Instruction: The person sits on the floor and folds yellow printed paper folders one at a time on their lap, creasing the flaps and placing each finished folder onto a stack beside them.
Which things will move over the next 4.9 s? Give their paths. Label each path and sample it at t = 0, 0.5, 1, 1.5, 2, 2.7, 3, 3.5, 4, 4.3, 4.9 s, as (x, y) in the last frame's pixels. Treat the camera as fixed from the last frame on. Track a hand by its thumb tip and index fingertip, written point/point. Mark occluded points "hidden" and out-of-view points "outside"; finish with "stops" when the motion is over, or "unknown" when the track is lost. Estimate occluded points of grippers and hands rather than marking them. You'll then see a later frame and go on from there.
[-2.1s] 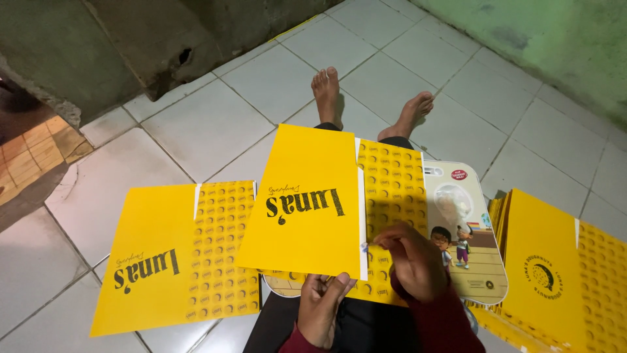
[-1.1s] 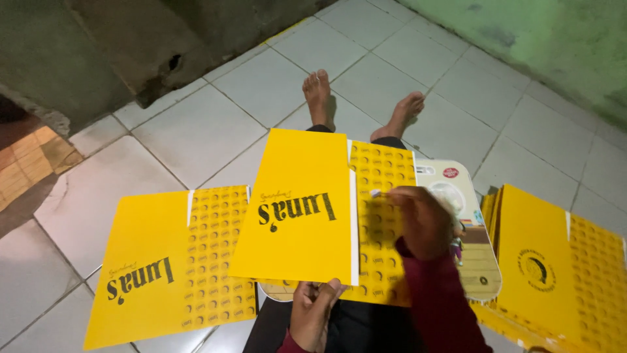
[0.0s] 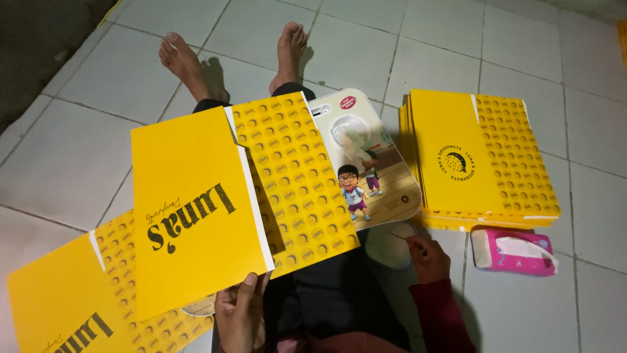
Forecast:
small glue applicator stick: (401, 237) (401, 244) (413, 241) hidden hidden hidden hidden hidden (423, 249) (423, 249) hidden
clear plastic lid: hidden hidden hidden hidden hidden hidden hidden outside outside (466, 338) (426, 272)
right hand: (410, 247)/(410, 240) (410, 253)/(407, 244) (426, 252)/(427, 245) (413, 269)/(416, 255) (416, 257)/(418, 249) (421, 248)/(422, 240) (419, 249)/(421, 242) (407, 266)/(421, 249) (433, 295)/(451, 282) (419, 294)/(439, 275) (419, 255)/(423, 245)

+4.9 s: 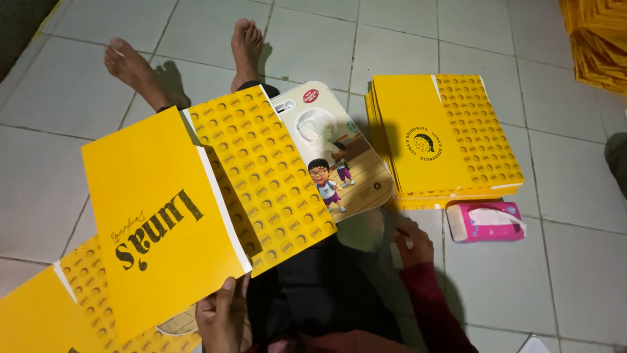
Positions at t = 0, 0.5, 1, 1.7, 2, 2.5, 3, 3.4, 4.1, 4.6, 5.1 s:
yellow Luna's paper folder: (207, 204) (209, 204) (202, 199) (209, 205) (209, 198) (199, 201) (197, 200) (194, 203) (198, 202) stops
left hand: (227, 284)/(220, 269) (229, 282)/(224, 269) (224, 279)/(220, 265) (226, 284)/(225, 273) (227, 286)/(222, 270) (216, 288)/(212, 270) (217, 286)/(214, 272) (220, 285)/(219, 282) (231, 284)/(228, 283) (232, 286)/(233, 278) (241, 287)/(238, 292)
right hand: (397, 237)/(399, 227) (392, 237)/(394, 229) (402, 270)/(403, 260) (328, 184)/(325, 173) (281, 309)/(271, 292) (280, 263)/(274, 255) (283, 254)/(287, 227) (280, 267)/(280, 235) (268, 265)/(266, 233) (268, 261)/(269, 230) (260, 271)/(256, 260)

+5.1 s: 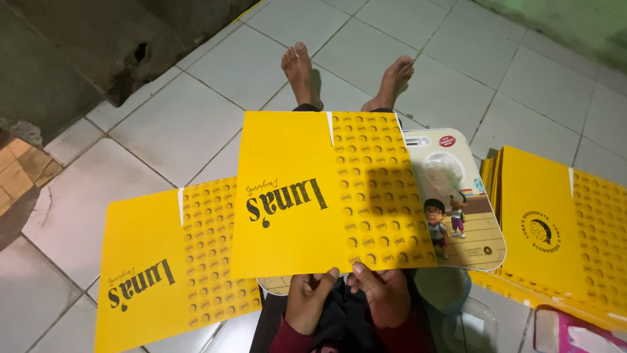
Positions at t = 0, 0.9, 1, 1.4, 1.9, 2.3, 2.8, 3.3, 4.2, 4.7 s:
left hand: (333, 275)/(329, 278) (332, 271)/(345, 266) (337, 263)/(348, 259) (340, 262)/(350, 264) (342, 263)/(348, 256) (348, 265)/(353, 275) (344, 259)/(349, 267) (354, 283)/(363, 263) (338, 186)/(338, 171) (340, 187)/(343, 177)
right hand: (359, 269)/(356, 258) (359, 271)/(367, 254) (359, 271)/(366, 257) (358, 268)/(368, 252) (359, 267)/(368, 254) (359, 268)/(367, 254) (360, 272)/(355, 260) (366, 258)/(366, 259) (359, 266)/(363, 270) (357, 267)/(361, 269)

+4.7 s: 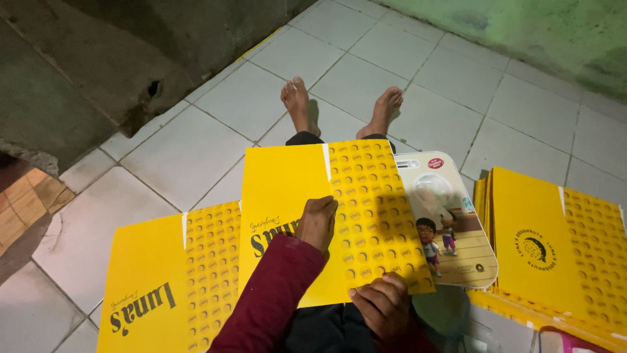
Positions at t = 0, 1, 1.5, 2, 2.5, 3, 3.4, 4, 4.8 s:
white tissue wad: (432, 195) (432, 195) (432, 195) (432, 195) (432, 195) (432, 195) (432, 195) (435, 197) (335, 213)
left hand: (333, 212)/(335, 203) (333, 217)/(334, 203) (340, 243)/(332, 203) (341, 242)/(332, 204) (341, 242)/(331, 204) (341, 242)/(332, 205) (342, 242)/(332, 204) (341, 249)/(332, 204) (333, 218)/(332, 206)
right hand: (350, 293)/(352, 294) (351, 298)/(350, 291) (350, 302)/(349, 292) (349, 299)/(348, 294) (350, 301)/(347, 292) (348, 301)/(347, 292) (350, 301)/(347, 292) (425, 205)/(436, 199) (353, 218)/(336, 215)

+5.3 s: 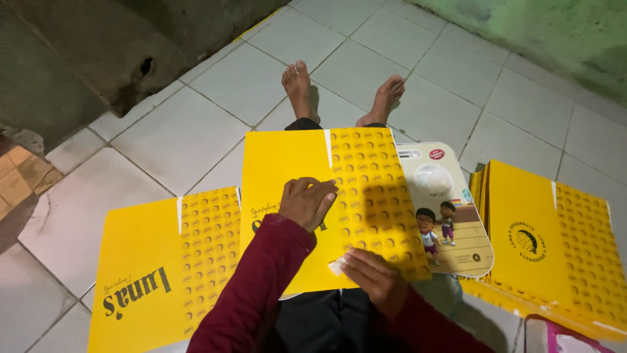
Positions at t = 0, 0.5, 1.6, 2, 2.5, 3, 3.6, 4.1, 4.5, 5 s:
white tissue wad: (338, 266) (335, 193) (329, 198) (334, 197) (326, 180) (338, 245) (330, 168) (345, 273) (337, 217) (329, 162)
left hand: (332, 196)/(334, 192) (324, 187)/(332, 183) (295, 176)/(306, 196) (297, 179)/(303, 184) (301, 185)/(313, 198) (320, 195)/(328, 185) (321, 194)/(327, 179) (324, 192)/(323, 175) stops
right hand: (349, 279)/(343, 266) (344, 211)/(332, 198) (341, 214)/(331, 201) (350, 214)/(342, 200) (338, 195)/(330, 184) (352, 270)/(343, 254) (343, 190)/(332, 172) (357, 296)/(349, 280) (349, 231)/(340, 223) (344, 186)/(331, 167)

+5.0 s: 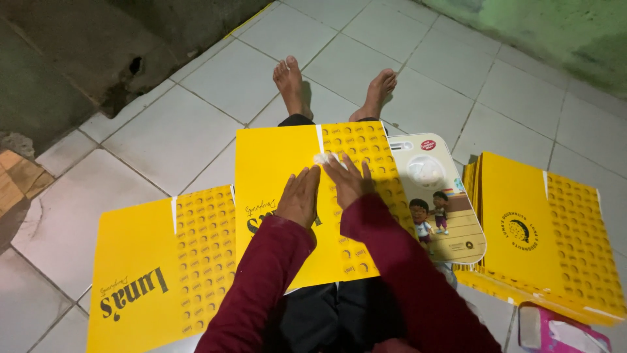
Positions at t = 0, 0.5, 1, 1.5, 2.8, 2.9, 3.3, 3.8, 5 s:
white tissue wad: (322, 160) (337, 265) (322, 166) (328, 220) (339, 252) (340, 257) (325, 181) (329, 183) (326, 175)
right hand: (339, 184)/(325, 164) (349, 287)/(342, 273) (344, 187)/(321, 170) (342, 239)/(332, 230) (350, 268)/(340, 262) (351, 270)/(342, 267) (340, 204)/(328, 191) (339, 207)/(330, 191) (339, 202)/(328, 183)

